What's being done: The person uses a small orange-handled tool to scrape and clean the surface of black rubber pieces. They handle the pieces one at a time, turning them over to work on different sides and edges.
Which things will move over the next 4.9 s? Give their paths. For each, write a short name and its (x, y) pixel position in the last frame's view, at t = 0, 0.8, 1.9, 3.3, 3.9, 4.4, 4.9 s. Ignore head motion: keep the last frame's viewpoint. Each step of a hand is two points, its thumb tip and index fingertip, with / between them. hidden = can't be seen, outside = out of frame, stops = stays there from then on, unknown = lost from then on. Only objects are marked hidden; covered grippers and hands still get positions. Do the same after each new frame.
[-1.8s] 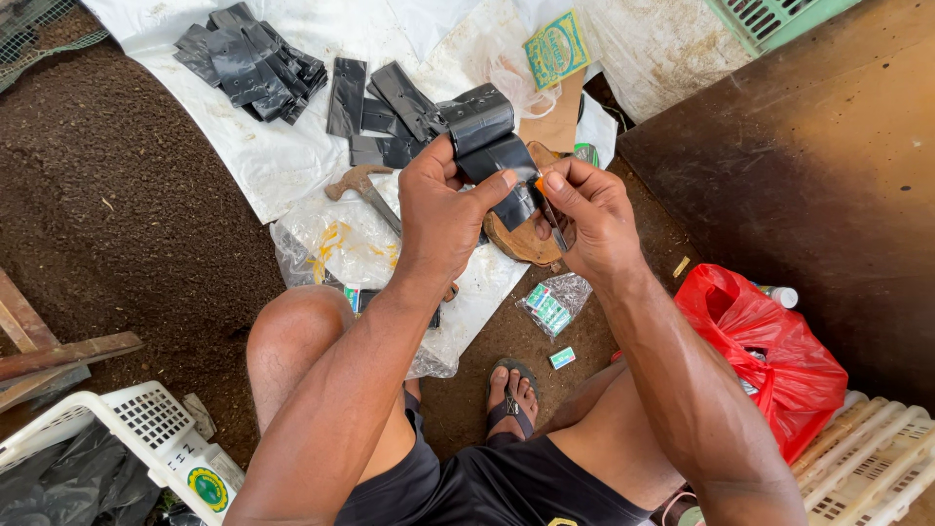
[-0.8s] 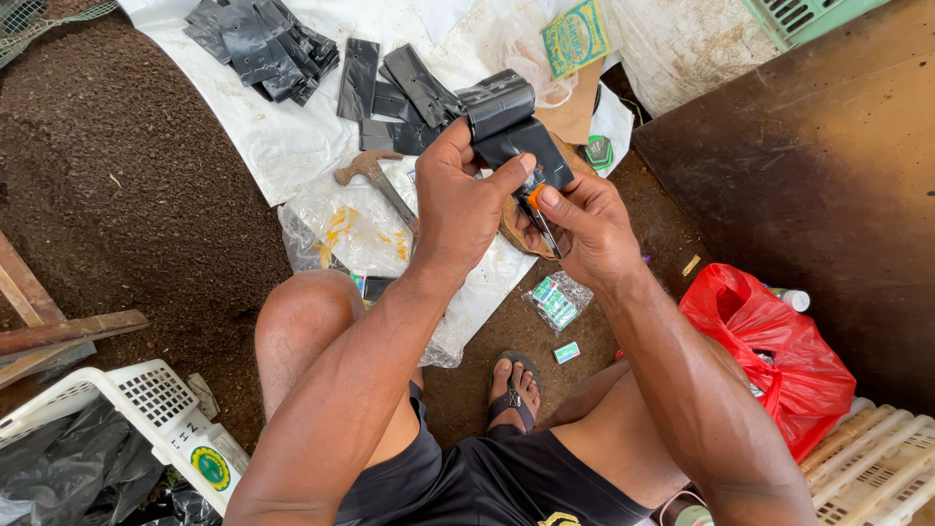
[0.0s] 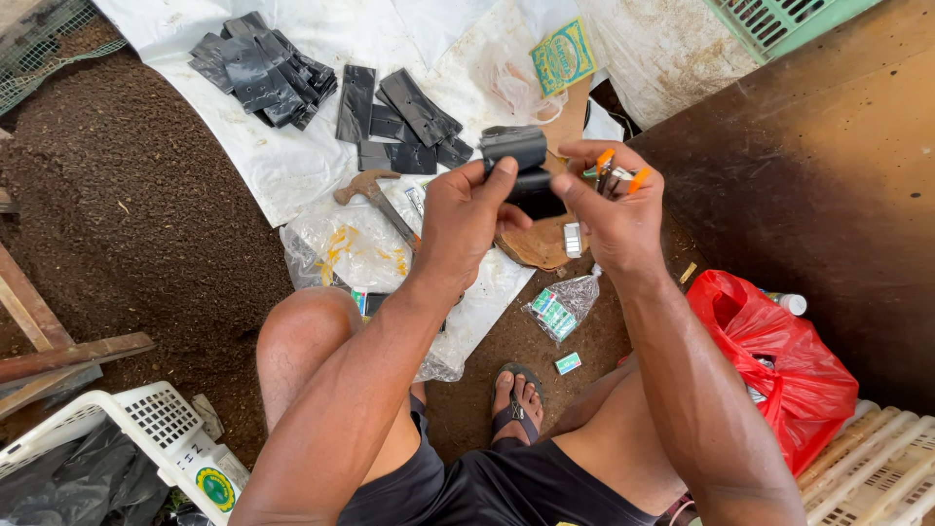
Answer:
bunch of folded black plastic pieces: (520, 169) (511, 159) (488, 138) (490, 146) (483, 140) (493, 142) (495, 141)
small orange-tipped metal stapler: (617, 177) (608, 193) (536, 218) (555, 209) (555, 209) (531, 227) (530, 222)
left hand: (508, 169)/(525, 175) (505, 163)/(512, 167) (509, 168)/(495, 137) (513, 175)/(501, 145) (508, 167)/(494, 135) (514, 170)/(503, 140) (515, 173)/(503, 144)
right hand: (560, 186)/(567, 156) (560, 180)/(571, 190) (550, 190)/(514, 177) (568, 182)/(544, 183) (573, 179)/(540, 186) (545, 199)/(524, 204) (536, 198)/(516, 192)

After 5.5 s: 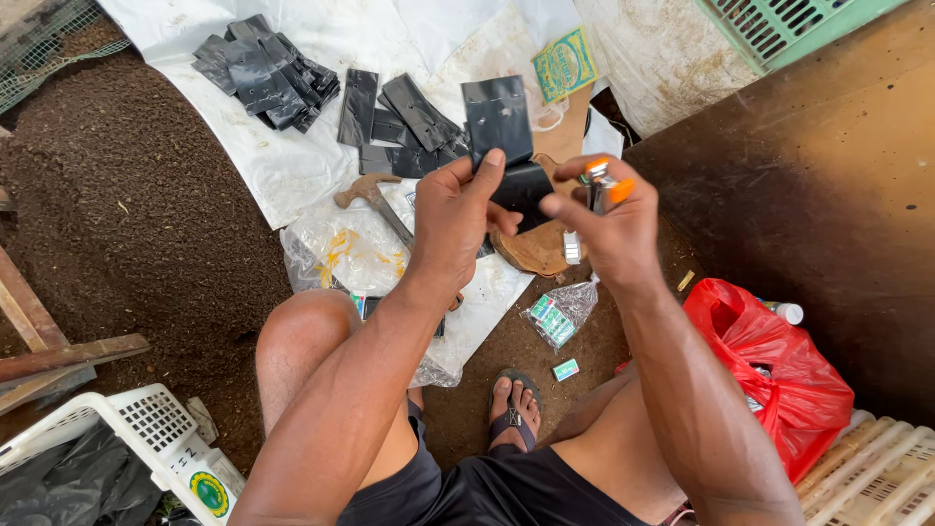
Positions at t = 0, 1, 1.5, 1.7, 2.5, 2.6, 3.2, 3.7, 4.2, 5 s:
bunch of folded black plastic pieces: (505, 152) (479, 137) (470, 137) (467, 136) (491, 151) stops
small orange-tipped metal stapler: (603, 190) (577, 199) (526, 229) (529, 235) (532, 236) (531, 235) (547, 225) (546, 223) (528, 238) (524, 240)
left hand: (500, 157)/(515, 182) (482, 149)/(488, 141) (471, 143)/(476, 139) (469, 141)/(474, 138) (493, 155)/(495, 156) (492, 155)/(496, 153) (489, 156)/(493, 150) (493, 158)/(499, 152) (488, 149)/(495, 145) (492, 154)/(497, 153)
right hand: (551, 198)/(563, 178) (569, 198)/(549, 182) (540, 218)/(518, 211) (541, 219)/(523, 214) (539, 215)/(520, 209) (537, 214)/(521, 209) (556, 201)/(535, 197) (550, 201)/(536, 200) (538, 221)/(514, 213) (527, 223)/(512, 215)

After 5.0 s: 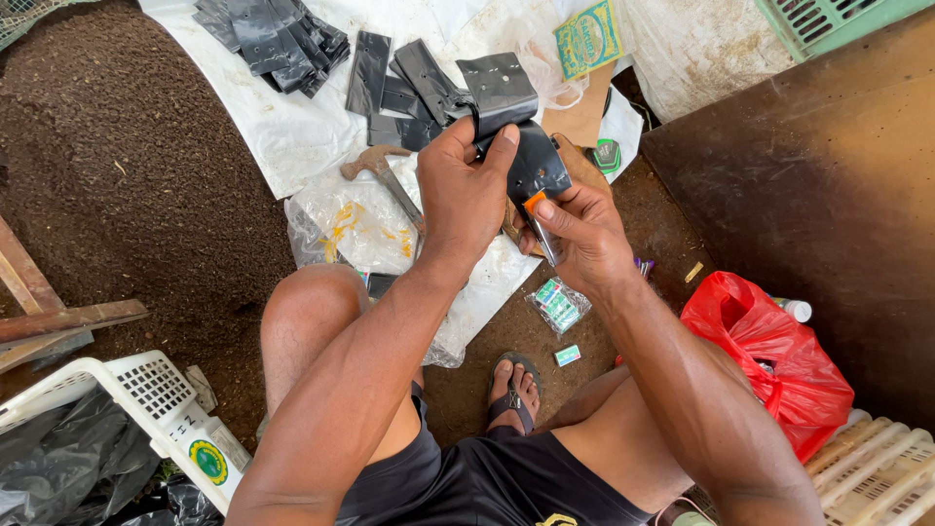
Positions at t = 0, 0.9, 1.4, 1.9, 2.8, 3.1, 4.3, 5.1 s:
bunch of folded black plastic pieces: (511, 123) (528, 123) (520, 142) (534, 136) (506, 114) (512, 118) (511, 123) (506, 122)
small orange-tipped metal stapler: (539, 222) (648, 174) (614, 184) (638, 178) (558, 213) (556, 217) (578, 203) (577, 205)
left hand: (513, 129)/(517, 129) (529, 146)/(544, 143) (509, 127)/(529, 148) (523, 127)/(534, 139) (497, 104)/(510, 129) (503, 109)/(518, 124) (536, 146)/(526, 118) (529, 144)/(519, 115)
right hand: (543, 205)/(527, 195) (590, 176)/(594, 140) (558, 187)/(568, 186) (600, 164)/(593, 176) (572, 188)/(533, 171) (566, 192)/(537, 172) (586, 181)/(560, 176) (590, 181)/(561, 172)

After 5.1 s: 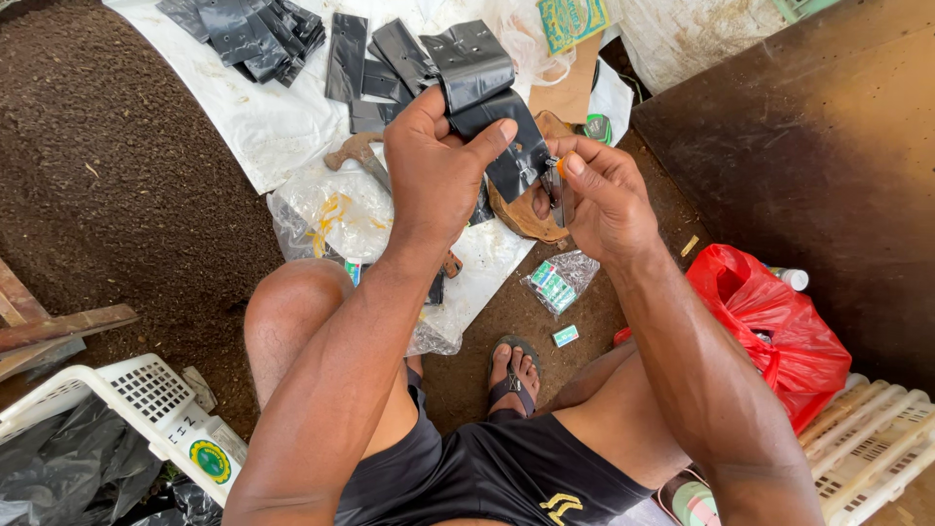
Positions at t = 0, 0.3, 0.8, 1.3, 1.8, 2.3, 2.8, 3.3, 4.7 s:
bunch of folded black plastic pieces: (485, 102) (489, 104) (493, 101) (535, 139) (502, 109) (536, 169) (511, 141) (450, 80) (412, 45)
small orange-tipped metal stapler: (558, 187) (557, 186) (559, 174) (530, 217) (510, 255) stops
left hand: (509, 124)/(498, 93) (512, 126)/(501, 98) (518, 122)/(506, 92) (523, 97)/(500, 118) (520, 116)/(499, 86) (539, 119)/(501, 150) (489, 91)/(469, 128) (454, 65)/(431, 53) (449, 60)/(420, 17)
right hand: (575, 160)/(545, 152) (571, 159)/(545, 152) (576, 149)/(552, 146) (519, 233)/(535, 211) (575, 138)/(545, 147) (547, 153)/(556, 171) (498, 179)/(501, 163) (473, 223)/(482, 210) (458, 146)/(466, 114)

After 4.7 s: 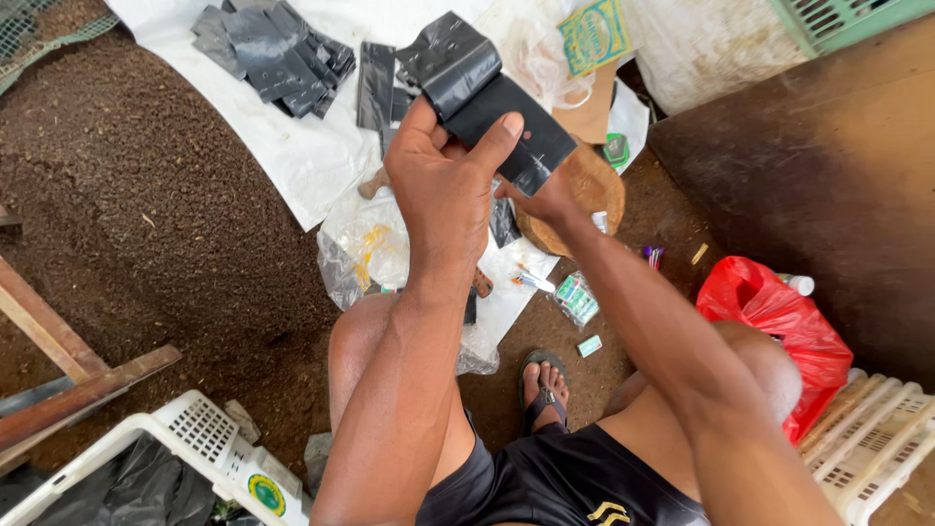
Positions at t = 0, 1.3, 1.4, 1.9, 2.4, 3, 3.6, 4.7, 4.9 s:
bunch of folded black plastic pieces: (479, 96) (583, 112) (591, 114) (613, 102) (622, 108) (625, 117) (623, 125) (599, 116) (613, 118)
small lime-green-tipped metal stapler: hidden (635, 215) (639, 221) (662, 229) (668, 233) (671, 233) (669, 230) (646, 236) (638, 239)
left hand: (516, 110)/(486, 70) (630, 187)/(602, 147) (629, 192)/(606, 143) (628, 198)/(620, 125) (628, 211)/(622, 121) (630, 219)/(627, 129) (631, 222)/(628, 137) (623, 181)/(609, 117) (632, 183)/(619, 136)
right hand: (488, 172)/(494, 141) (610, 233)/(637, 206) (619, 239)/(640, 202) (684, 254)/(642, 168) (696, 256)/(645, 183) (693, 249)/(655, 195) (684, 241)/(655, 200) (664, 238)/(641, 211) (660, 242)/(631, 215)

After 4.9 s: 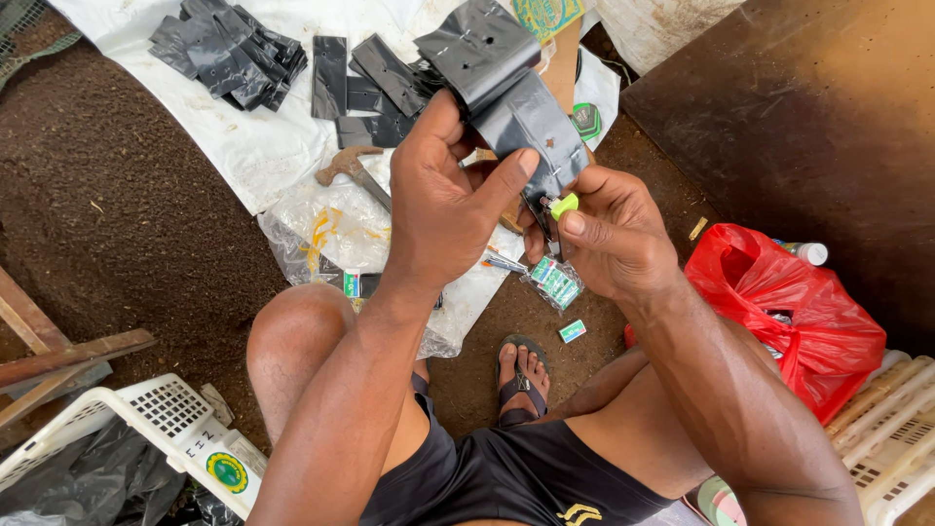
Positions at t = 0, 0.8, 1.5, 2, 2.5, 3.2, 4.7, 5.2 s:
bunch of folded black plastic pieces: (505, 88) (518, 91) (520, 142) (511, 136) (484, 111) stops
small lime-green-tipped metal stapler: (554, 218) (557, 216) (647, 157) (616, 165) (597, 165) (548, 208) (566, 195) (565, 198)
left hand: (531, 156)/(512, 107) (542, 165)/(527, 107) (503, 130)/(524, 151) (502, 132)/(519, 141) (509, 137)/(494, 103) (509, 141)/(496, 115) (517, 148)/(504, 113) (516, 144)/(502, 109)
right hand: (573, 219)/(548, 193) (559, 208)/(543, 186) (572, 174)/(622, 113) (568, 165)/(575, 170) (574, 179)/(557, 164) (563, 185)/(522, 154) (581, 174)/(556, 163) (584, 179)/(549, 166)

